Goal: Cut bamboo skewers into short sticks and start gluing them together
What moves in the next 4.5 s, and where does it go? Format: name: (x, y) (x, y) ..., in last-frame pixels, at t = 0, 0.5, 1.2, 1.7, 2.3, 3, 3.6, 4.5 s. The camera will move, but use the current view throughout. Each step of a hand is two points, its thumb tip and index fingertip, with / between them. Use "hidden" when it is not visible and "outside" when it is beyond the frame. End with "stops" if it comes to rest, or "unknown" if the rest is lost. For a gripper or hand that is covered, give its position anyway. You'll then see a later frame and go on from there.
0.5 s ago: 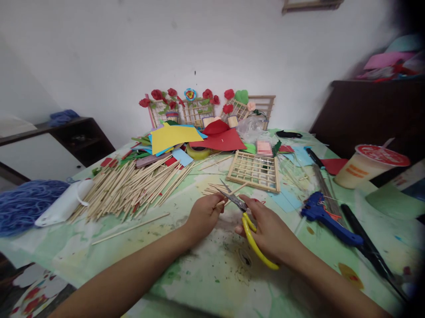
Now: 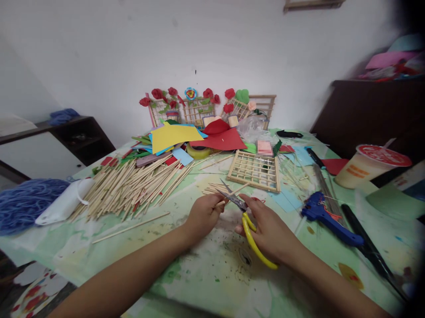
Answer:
scissors with red and yellow handles: (250, 216) (250, 217) (249, 216) (250, 218) (249, 217) (268, 200) stops
partly cut bamboo skewer: (230, 195) (230, 196) (229, 195) (229, 196) (228, 196) (205, 189) (230, 217) (220, 195)
left hand: (223, 201)/(224, 211) (225, 202)/(224, 210) (224, 197)/(219, 215) (226, 199)/(222, 213) (225, 198)/(223, 214) (215, 184)/(219, 187) (224, 214)/(228, 211) (210, 190)/(215, 191)
right hand: (237, 226)/(240, 194) (241, 226)/(239, 199) (239, 225)/(241, 195) (240, 226)/(241, 200) (238, 225)/(242, 195) (259, 207)/(263, 184) (238, 209)/(243, 209) (229, 193)/(232, 199)

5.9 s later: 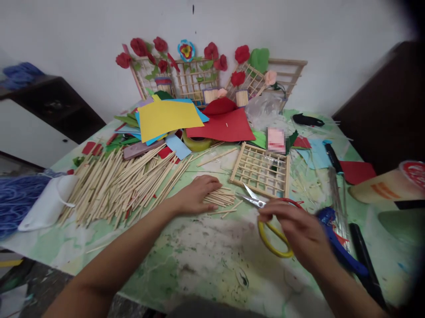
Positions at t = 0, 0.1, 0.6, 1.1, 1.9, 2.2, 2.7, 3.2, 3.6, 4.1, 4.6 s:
bundle of short bamboo sticks: (220, 198) (220, 198) (225, 200) (232, 203) (233, 205) (235, 204) (231, 210) (225, 217) (221, 208) (222, 213) (220, 215)
left hand: (219, 210)/(225, 187) (217, 215)/(225, 188) (223, 214)/(226, 192) (217, 205)/(219, 205) (235, 209)/(238, 208) (238, 211)/(240, 202) (235, 215)/(237, 209) (232, 221)/(241, 208) (231, 200)/(235, 195) (237, 211)/(238, 200) (238, 212)/(239, 205)
right hand: (256, 214)/(250, 210) (249, 210)/(242, 208) (238, 203)/(240, 206) (238, 204)/(240, 209) (239, 206)/(240, 207) (239, 206)/(238, 190) (235, 210)/(233, 185) (223, 229)/(221, 197) (220, 239)/(231, 189) (222, 235)/(228, 189) (219, 239)/(225, 193)

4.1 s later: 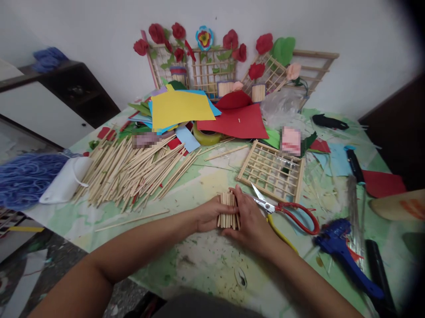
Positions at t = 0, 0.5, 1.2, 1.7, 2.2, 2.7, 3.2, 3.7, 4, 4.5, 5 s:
bundle of short bamboo sticks: (228, 210) (227, 212) (226, 207) (223, 199) (226, 203) (230, 205) (229, 202) (226, 198) (237, 207) (228, 207) (221, 190)
left hand: (243, 210)/(245, 199) (243, 211)/(245, 204) (239, 215)/(246, 207) (232, 189)/(234, 191) (237, 193)/(240, 195) (238, 208)/(238, 208) (235, 207)/(245, 199) (239, 199)/(236, 205) (240, 216)/(239, 213) (233, 211)/(246, 199) (237, 194)/(231, 197)
right hand: (224, 232)/(235, 186) (221, 235)/(232, 190) (223, 238)/(227, 196) (220, 229)/(237, 188) (220, 222)/(238, 188) (220, 233)/(240, 187) (224, 228)/(232, 189) (226, 221)/(242, 183) (229, 218)/(247, 182) (220, 227)/(225, 191) unknown

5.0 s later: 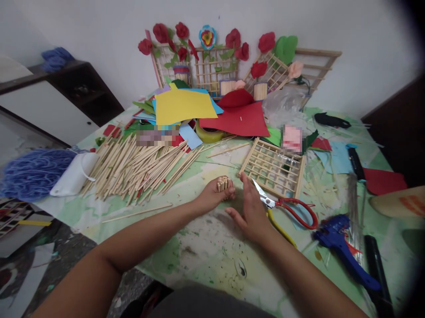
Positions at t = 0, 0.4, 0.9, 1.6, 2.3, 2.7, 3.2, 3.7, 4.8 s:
bundle of short bamboo sticks: (222, 185) (225, 187) (226, 187) (226, 199) (227, 201) (228, 202) (229, 203) (228, 202) (226, 199)
left hand: (238, 188)/(232, 191) (240, 194)/(233, 192) (239, 196)/(235, 192) (238, 191)/(238, 192) (240, 197)/(241, 194) (241, 197)/(245, 193) (242, 198)/(242, 195) (240, 195)/(239, 198) (232, 196)/(241, 194)

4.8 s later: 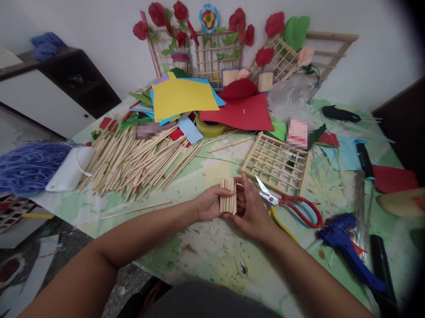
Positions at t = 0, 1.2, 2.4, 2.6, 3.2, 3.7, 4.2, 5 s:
bundle of short bamboo sticks: (228, 197) (229, 199) (233, 191) (229, 194) (227, 188) stops
short bamboo stick: hidden (235, 200) (241, 196) (241, 196) (246, 191) (245, 190) stops
left hand: (234, 193)/(243, 191) (232, 181)/(247, 191) (227, 194)/(234, 189) (227, 206)/(234, 180) (231, 203)/(233, 173) (192, 155)/(191, 156) (171, 153)/(172, 154) (187, 151)/(185, 154)
right hand: (226, 214)/(242, 174) (226, 217)/(241, 176) (230, 211)/(255, 174) (232, 210)/(256, 173) (235, 201)/(262, 171) (237, 200)/(260, 171) (236, 200)/(257, 171) (233, 204)/(256, 172)

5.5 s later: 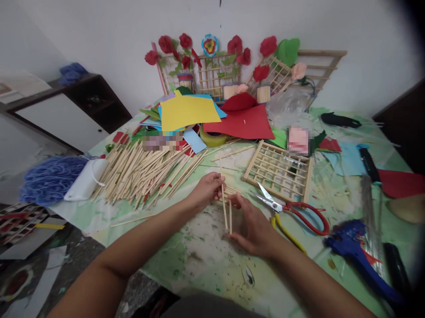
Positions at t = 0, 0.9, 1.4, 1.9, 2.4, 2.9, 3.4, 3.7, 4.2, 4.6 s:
short bamboo stick: (230, 217) (230, 217) (231, 212) (231, 208) (232, 204) (234, 205) (234, 205) (235, 204) (231, 205) (237, 204)
long bamboo skewer: (223, 194) (228, 190) (230, 186) (231, 182) (233, 179) (231, 179) (231, 178) (232, 176) (228, 178) (249, 188)
left hand: (229, 178)/(224, 183) (233, 183)/(230, 185) (233, 185)/(232, 190) (233, 185)/(232, 188) (238, 193)/(238, 195) (237, 192)/(235, 195) (236, 193)/(235, 193) (238, 195)/(240, 195) (236, 193)/(234, 195) (240, 208)/(242, 207)
right hand: (229, 235)/(238, 194) (228, 238)/(237, 192) (231, 228)/(239, 190) (231, 224)/(239, 188) (234, 219)/(243, 185) (231, 224)/(245, 184) (232, 220)/(243, 185) (233, 218)/(244, 184) (285, 220)/(286, 194) (290, 229)/(292, 204)

